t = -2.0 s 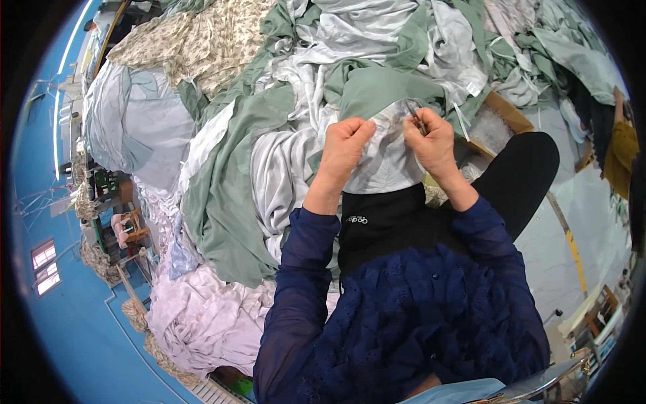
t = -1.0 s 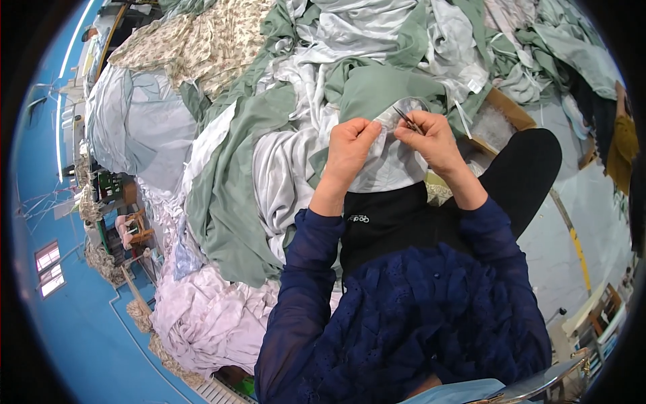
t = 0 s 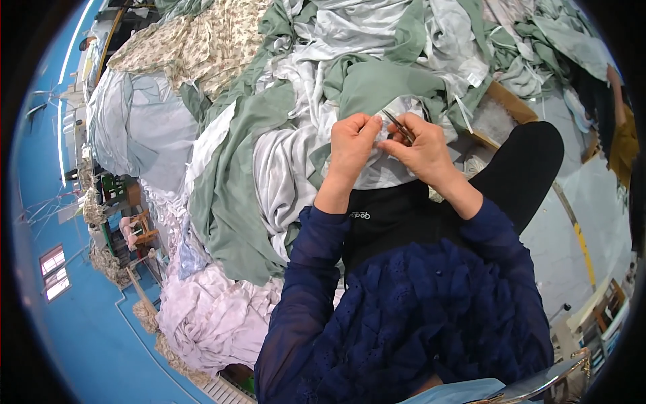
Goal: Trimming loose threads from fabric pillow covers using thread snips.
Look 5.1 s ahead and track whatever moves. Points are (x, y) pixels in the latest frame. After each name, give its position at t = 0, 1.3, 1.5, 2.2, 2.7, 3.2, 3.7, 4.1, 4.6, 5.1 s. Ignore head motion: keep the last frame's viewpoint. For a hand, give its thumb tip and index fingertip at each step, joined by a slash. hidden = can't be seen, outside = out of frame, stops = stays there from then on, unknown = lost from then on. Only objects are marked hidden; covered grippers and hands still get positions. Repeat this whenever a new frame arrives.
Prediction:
black thread snips: (399, 125) (408, 122) (410, 114) (512, 100) (477, 114) (429, 136) (443, 139) (437, 151) (439, 180) (447, 182)
green and light grey fabric cover: (384, 106) (391, 108) (391, 108) (401, 111) (396, 105) (387, 110) (390, 112) (390, 114) (386, 120) (395, 120)
left hand: (378, 118)/(376, 135) (379, 121)/(376, 136) (380, 120)/(378, 134) (375, 112)/(373, 122) (384, 108)/(386, 114) (402, 133)/(408, 136) (407, 144)/(411, 148) (402, 142)/(406, 154) (410, 150)/(410, 152) (423, 152)/(424, 154)
right hand: (386, 140)/(395, 135) (406, 127)/(410, 126) (398, 126)/(400, 125) (506, 102)/(509, 102) (505, 106)/(497, 93) (412, 149)/(421, 147) (427, 149)/(436, 156) (427, 156)/(429, 153) (435, 186)/(437, 175) (443, 189)/(446, 182)

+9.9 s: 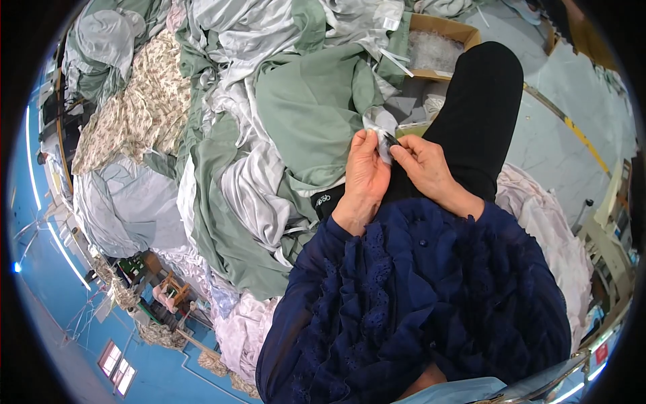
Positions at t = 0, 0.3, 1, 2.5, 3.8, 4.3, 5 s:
black thread snips: (394, 140) (393, 140) (395, 138) (410, 135) (399, 138) (403, 136) (396, 145)
right hand: (395, 150)/(398, 151) (395, 148)/(397, 150) (396, 147)/(396, 149) (401, 146)/(403, 134) (400, 148)/(406, 149) (402, 146)/(407, 150) (397, 153)/(402, 150)

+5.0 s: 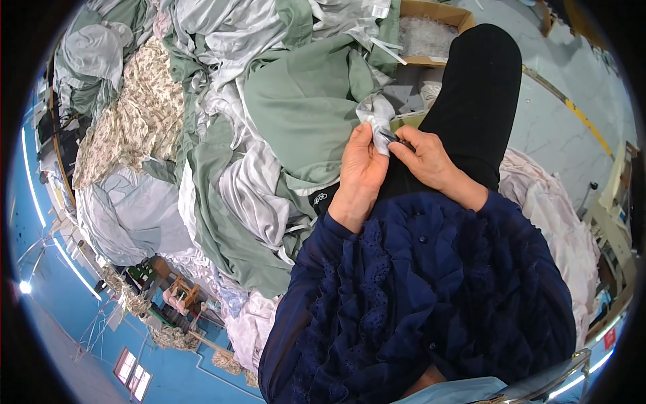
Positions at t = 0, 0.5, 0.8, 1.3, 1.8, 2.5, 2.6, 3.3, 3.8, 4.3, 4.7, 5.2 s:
black thread snips: (392, 137) (390, 138) (390, 136) (389, 135) (390, 134) (384, 102) (381, 93) (368, 113) (352, 126) (401, 79) (382, 46) (307, 153)
green and light grey fabric cover: (308, 99) (308, 99) (309, 99) (308, 99) (309, 98) (308, 107) (306, 110) (298, 124) (283, 150) (279, 175) (292, 147) (288, 132)
left hand: (363, 121)/(367, 119) (362, 121)/(367, 117) (364, 122)/(367, 118) (364, 121)/(369, 115) (365, 120)/(371, 113) (361, 114)/(365, 114) (359, 118)/(365, 120) (286, 181)/(289, 179) (197, 268)/(198, 261) (213, 277)/(213, 274) (233, 241)/(234, 239) (295, 172)/(282, 151)
right hand: (393, 146)/(398, 143) (393, 146)/(398, 147) (393, 145)/(398, 147) (392, 143)/(398, 146) (393, 141)/(398, 145) (370, 113)/(387, 113) (367, 109)/(388, 111) (359, 133)/(365, 125) (346, 156)/(336, 127) (387, 93)/(385, 89) (370, 60)/(369, 60) (299, 175)/(300, 165)

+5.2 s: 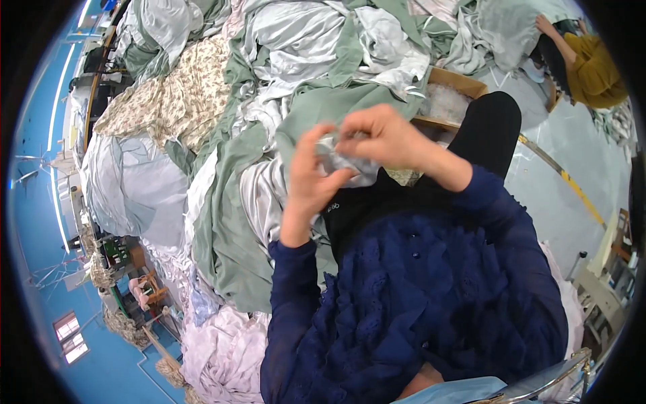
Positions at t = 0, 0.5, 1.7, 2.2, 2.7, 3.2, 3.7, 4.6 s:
black thread snips: (353, 135) (360, 105) hidden hidden hidden outside hidden hidden
green and light grey fabric cover: (341, 121) (286, 165) (242, 66) (155, 46) (151, 105) (121, 152) (110, 68) (80, 64)
left hand: (332, 159)/(329, 138) (163, 249)/(178, 233) (174, 263)/(177, 251) (110, 329)/(110, 319) (71, 144)/(64, 122) unknown
right hand: (342, 150)/(345, 144) (357, 109)/(353, 100) outside unknown

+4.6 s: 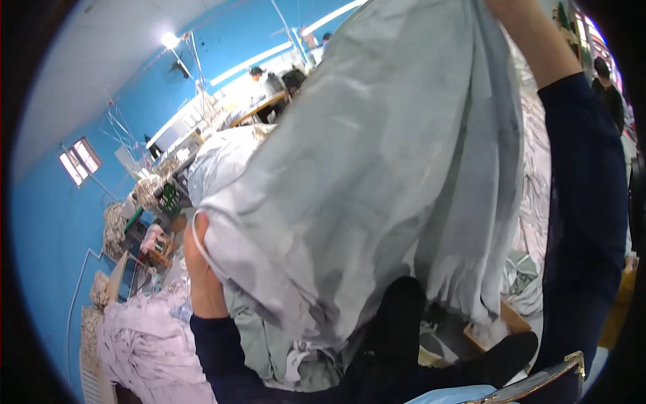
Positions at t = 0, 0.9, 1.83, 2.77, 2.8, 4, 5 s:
black thread snips: hidden (450, 236) (521, 237) (511, 248) (511, 248) (502, 286) (382, 325)
green and light grey fabric cover: (389, 182) (414, 288) (415, 286) (410, 295) (410, 295) (399, 308) (384, 298)
left hand: (200, 209)/(213, 201) (434, 214)/(432, 215) (314, 296)/(316, 292) (341, 308)/(343, 309) (341, 308)/(343, 309) (330, 330)/(334, 323) (349, 332)/(350, 324)
right hand: outside (437, 248)/(438, 234) (509, 248)/(512, 248) (499, 255)/(502, 257) (499, 255)/(501, 258) (493, 290)/(494, 288) (391, 326)/(383, 315)

